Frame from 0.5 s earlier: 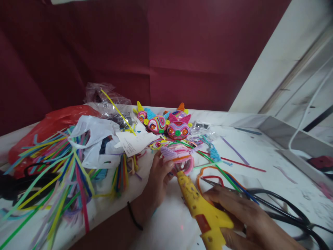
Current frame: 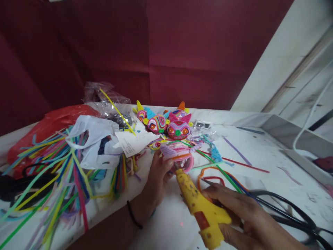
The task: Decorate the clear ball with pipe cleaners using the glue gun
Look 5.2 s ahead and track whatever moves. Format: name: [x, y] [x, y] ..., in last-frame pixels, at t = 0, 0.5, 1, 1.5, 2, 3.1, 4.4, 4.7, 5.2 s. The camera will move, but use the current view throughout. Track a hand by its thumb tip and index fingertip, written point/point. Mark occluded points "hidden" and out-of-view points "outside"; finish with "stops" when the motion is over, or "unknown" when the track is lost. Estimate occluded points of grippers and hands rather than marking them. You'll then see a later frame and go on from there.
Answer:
yellow glue gun: [201, 208] [230, 176] [230, 136] [224, 134] [221, 152] [196, 168] stops
clear ball wrapped in pink and lilac pipe cleaners: [179, 156] [180, 142] [177, 133] [178, 133] [182, 133] [181, 136] stops
left hand: [174, 158]/[170, 149] [177, 143]/[173, 138] [173, 133]/[170, 131] [176, 134]/[172, 130] [175, 131]/[173, 126] [177, 137]/[172, 128] stops
right hand: [213, 220]/[197, 207] [231, 196]/[219, 171] [221, 152]/[221, 142] [215, 145]/[220, 138] [212, 162]/[212, 148] [196, 173]/[189, 166] [193, 179]/[192, 171] [194, 178]/[193, 169] [195, 177]/[194, 172]

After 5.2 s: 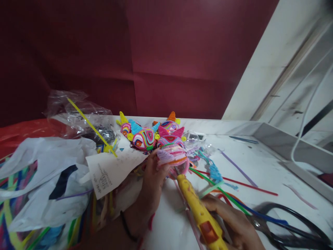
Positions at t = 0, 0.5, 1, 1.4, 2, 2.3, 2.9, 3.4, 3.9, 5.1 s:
yellow glue gun: [200, 213] [199, 215] [200, 213] [202, 211] [205, 206] [206, 204] [208, 201] [207, 203] [207, 206] [205, 224]
left hand: [169, 163]/[161, 148] [169, 163]/[163, 149] [169, 162]/[162, 148] [168, 161]/[166, 151] [168, 159]/[163, 150] [166, 159]/[163, 149] [166, 159]/[160, 144] [166, 159]/[161, 147] [164, 158]/[160, 148] [163, 158]/[158, 147]
right hand: [201, 236]/[197, 221] [200, 237]/[195, 223] [203, 234]/[196, 221] [202, 229]/[195, 218] [207, 225]/[199, 217] [208, 222]/[199, 214] [207, 211]/[200, 213] [204, 217]/[197, 209] [203, 220]/[203, 217] outside/[205, 230]

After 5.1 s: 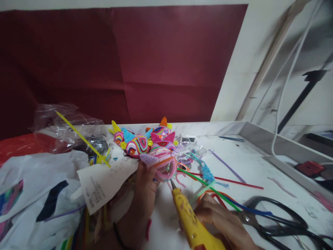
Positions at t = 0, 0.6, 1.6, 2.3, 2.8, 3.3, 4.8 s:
yellow glue gun: [194, 226] outside outside stops
short bent red pipe cleaner: [216, 196] [216, 196] [203, 181] [175, 176] [182, 193] [179, 193] [176, 194]
left hand: [156, 165]/[152, 155] [156, 163]/[153, 155] [159, 167]/[156, 156] [158, 168]/[154, 156] [159, 169]/[156, 157] [160, 169]/[157, 159] [163, 174]/[156, 158]
right hand: outside/[198, 233] outside [211, 182]/[213, 188] [178, 175]/[177, 181] [171, 173]/[174, 173] [170, 173]/[172, 170] [170, 173]/[171, 171]

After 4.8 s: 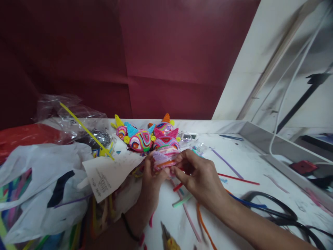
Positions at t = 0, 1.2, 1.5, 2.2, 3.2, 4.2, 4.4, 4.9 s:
short bent red pipe cleaner: [179, 185] [184, 178] [184, 178] [183, 179] [182, 179] [183, 179] stops
right hand: [175, 167]/[176, 164] [183, 165]/[183, 163] [182, 165]/[182, 162] [181, 165]/[181, 161] [181, 165]/[182, 162] [181, 164]/[183, 161] [184, 164]/[184, 160] [185, 165]/[185, 161]

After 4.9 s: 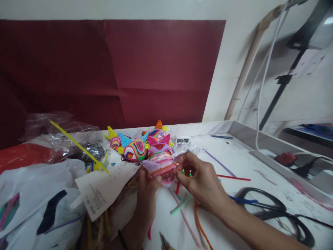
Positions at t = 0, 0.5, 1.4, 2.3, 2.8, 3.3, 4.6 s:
short bent red pipe cleaner: [178, 185] [179, 185] [180, 184] [177, 185] [175, 183] [172, 181] [172, 181]
right hand: [177, 170]/[177, 167] [179, 171]/[178, 167] [178, 170]/[177, 166] [179, 172]/[176, 166] [178, 171]/[176, 164] [176, 171]/[176, 170] [177, 170]/[180, 176]

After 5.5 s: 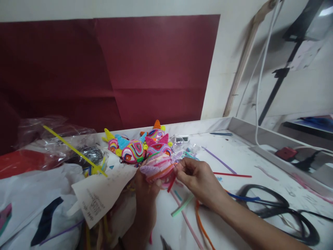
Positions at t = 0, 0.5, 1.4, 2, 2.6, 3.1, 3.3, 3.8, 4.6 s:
short bent red pipe cleaner: [172, 181] [172, 181] [167, 177] stops
right hand: [176, 169]/[180, 175] [175, 169]/[179, 174] [167, 167]/[174, 170] stops

